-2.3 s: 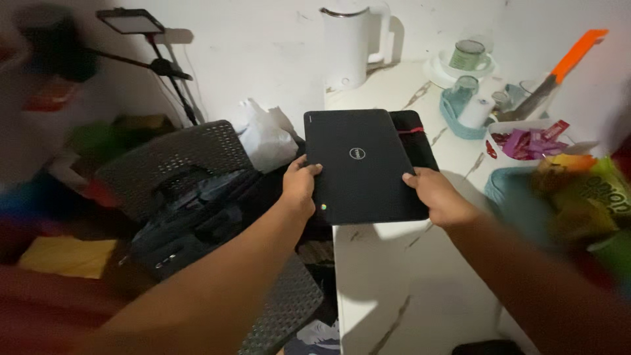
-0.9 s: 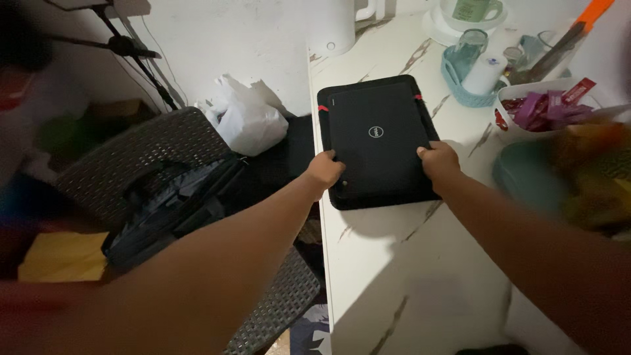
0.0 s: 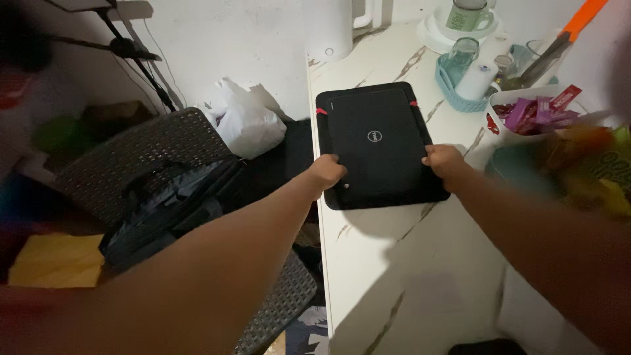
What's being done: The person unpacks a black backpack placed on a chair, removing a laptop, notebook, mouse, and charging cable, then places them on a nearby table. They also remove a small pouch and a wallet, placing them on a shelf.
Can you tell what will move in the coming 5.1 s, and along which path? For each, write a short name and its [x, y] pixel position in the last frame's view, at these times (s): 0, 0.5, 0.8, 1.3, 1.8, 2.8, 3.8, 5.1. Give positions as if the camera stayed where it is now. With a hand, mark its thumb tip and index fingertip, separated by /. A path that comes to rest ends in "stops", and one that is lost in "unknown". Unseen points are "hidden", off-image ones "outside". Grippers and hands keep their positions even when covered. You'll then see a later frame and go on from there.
black laptop bag: [170, 208] [170, 208] [170, 208] [170, 208] [170, 208] [183, 221] [201, 223] [182, 220]
left hand: [344, 172]/[342, 168] [322, 183]/[321, 165] [288, 200]/[288, 170] [200, 257]/[198, 211] [111, 313]/[102, 260] [117, 255]/[109, 222] [126, 269]/[135, 252] [85, 301]/[73, 294]
right hand: [422, 157]/[425, 149] [407, 175]/[422, 156] [380, 196]/[402, 166] [283, 238]/[296, 193] [195, 277]/[204, 228] [169, 219]/[163, 203] [182, 221]/[181, 222] [77, 282]/[81, 272]

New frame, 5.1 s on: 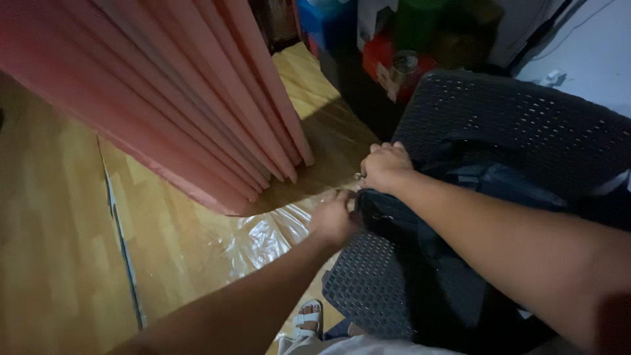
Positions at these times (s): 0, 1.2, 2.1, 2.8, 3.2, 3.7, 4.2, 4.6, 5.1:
left hand: [357, 215]/[351, 194] [371, 191]/[366, 172] [384, 199]/[371, 198] [397, 204]/[387, 203] [390, 205]/[394, 199] [382, 204]/[386, 196] [421, 218]/[432, 188] [422, 191]/[431, 165] [415, 195]/[424, 197]
right hand: [362, 189]/[366, 179] [480, 181]/[478, 179] [531, 219]/[518, 232] [414, 228]/[408, 207] [414, 196]/[406, 210] [500, 232]/[500, 238] [477, 231]/[506, 226] [473, 272]/[459, 258] [459, 245]/[453, 238]

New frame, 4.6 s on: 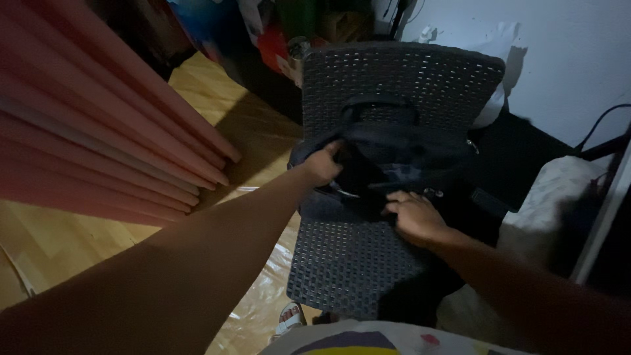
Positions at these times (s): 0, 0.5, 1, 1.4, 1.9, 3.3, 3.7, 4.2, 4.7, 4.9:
black laptop bag: [383, 172] [384, 171] [386, 167] [384, 171] [378, 185] [370, 202] stops
mint green notebook: hidden hidden hidden hidden [355, 176] outside outside outside outside outside
black pen: hidden hidden hidden hidden [382, 165] outside outside outside outside outside
left hand: [338, 166]/[340, 139] [335, 171]/[344, 170] [323, 200]/[336, 190] [323, 212]/[333, 200] [314, 199]/[324, 190] outside outside outside outside outside
right hand: [400, 224]/[387, 216] [384, 205]/[379, 200] [376, 199]/[369, 182] [376, 199]/[372, 203] [385, 178]/[387, 170] outside outside outside outside outside

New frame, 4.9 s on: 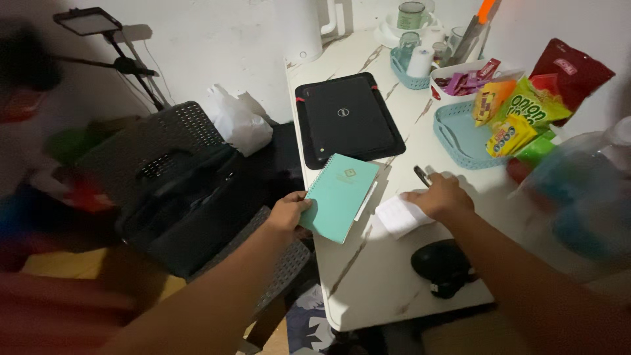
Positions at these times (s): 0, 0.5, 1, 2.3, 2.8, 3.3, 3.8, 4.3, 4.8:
mint green notebook: [339, 197] [388, 200] [407, 213] stops
black pen: [423, 177] [467, 176] [445, 189] [413, 203] stops
black wired mouse: [440, 260] [440, 260] [440, 260] [443, 256] [421, 245] [356, 110] [324, 52] [318, 64] [323, 78]
left hand: [310, 200]/[315, 197] [360, 189]/[360, 183] [376, 199]/[380, 189] [422, 252]/[417, 236] [411, 245]/[399, 234] [325, 104]/[339, 109] [299, 39]/[304, 42] [303, 56]/[303, 56] [312, 72]/[308, 77]
right hand: [406, 198]/[435, 183] [456, 186]/[458, 192] [454, 197]/[451, 183] [462, 278]/[456, 228] [443, 260]/[439, 231] [369, 115]/[374, 97] [342, 60]/[347, 64] [350, 55]/[347, 54] [351, 66]/[348, 58]

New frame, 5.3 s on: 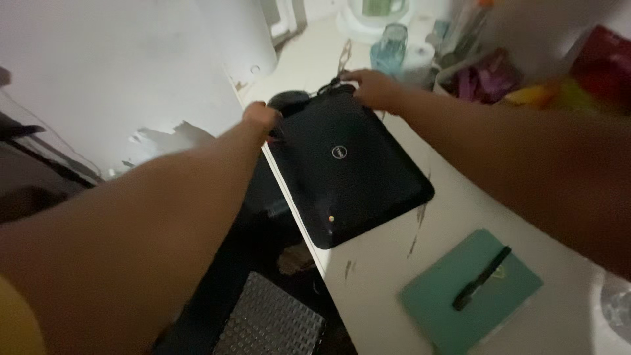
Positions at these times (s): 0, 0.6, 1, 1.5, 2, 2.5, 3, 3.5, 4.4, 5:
black laptop bag: outside outside outside outside outside outside [140, 337] [136, 334] [125, 338] [124, 338]
left hand: [278, 115]/[268, 111] [291, 172]/[257, 140] [301, 274]/[258, 221] outside outside outside outside outside outside outside
right hand: [356, 98]/[345, 81] [379, 142]/[369, 103] [400, 212]/[392, 158] [332, 317]/[311, 256] outside/[187, 316] [181, 308]/[182, 284] [194, 280]/[201, 274] [190, 285]/[196, 283] [134, 348]/[127, 333] outside

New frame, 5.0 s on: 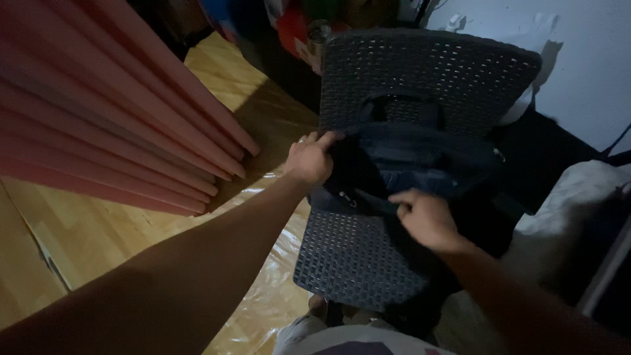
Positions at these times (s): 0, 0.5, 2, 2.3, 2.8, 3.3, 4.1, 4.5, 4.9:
black laptop bag: [404, 170] [407, 177] [409, 219] [412, 223] [407, 216] [404, 214] [414, 193] [420, 169] [429, 155]
small black pouch with pink emblem: hidden hidden hidden hidden hidden hidden [419, 149] [456, 100] [495, 74]
left hand: [325, 158]/[340, 134] [322, 175]/[338, 146] [323, 221]/[336, 199] [322, 221]/[329, 199] [322, 218]/[332, 195] [322, 221]/[332, 197] [329, 184]/[330, 166] [347, 145]/[339, 124] [370, 137]/[370, 97]
right hand: [401, 207]/[395, 200] [383, 221]/[379, 207] [429, 179]/[438, 180] [357, 175]/[362, 176] [397, 178]/[392, 168] [395, 187]/[397, 171] [445, 142]/[450, 134] [490, 98]/[501, 86] [545, 61]/[552, 52]

